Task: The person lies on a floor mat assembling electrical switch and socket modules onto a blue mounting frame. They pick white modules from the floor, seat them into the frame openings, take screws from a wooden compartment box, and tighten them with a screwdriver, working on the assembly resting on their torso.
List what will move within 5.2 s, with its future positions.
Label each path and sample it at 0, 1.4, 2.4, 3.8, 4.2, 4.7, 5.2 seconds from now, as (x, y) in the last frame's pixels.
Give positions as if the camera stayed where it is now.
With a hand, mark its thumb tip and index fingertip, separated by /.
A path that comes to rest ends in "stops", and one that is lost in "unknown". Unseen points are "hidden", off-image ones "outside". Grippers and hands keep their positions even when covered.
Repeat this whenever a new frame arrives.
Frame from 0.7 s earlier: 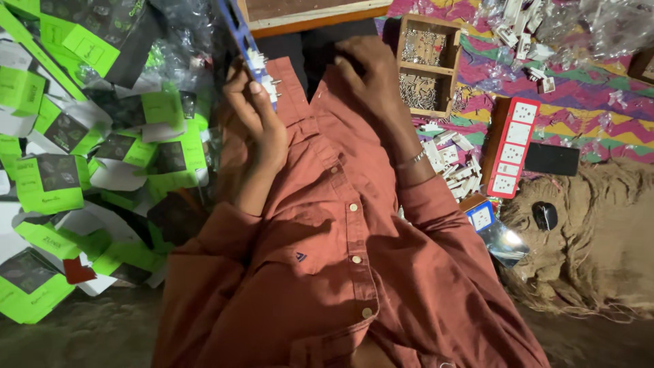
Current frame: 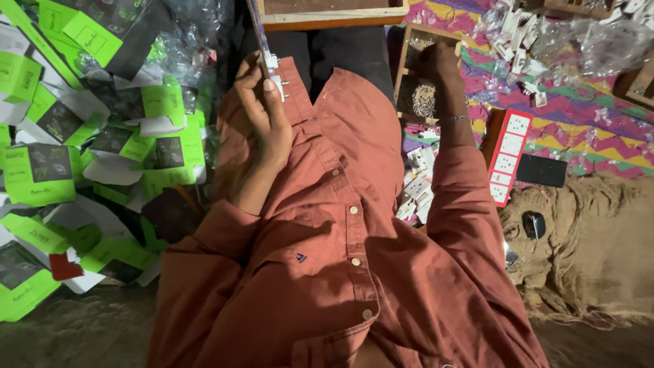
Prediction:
blue mounting frame with white modules: (263, 43) (363, 61) (359, 61) (361, 63) stops
left hand: (268, 84)/(264, 70) (333, 100)/(336, 99) stops
right hand: (405, 56)/(415, 56) (351, 102)/(352, 97) (344, 99)/(348, 91) (345, 99)/(351, 95) stops

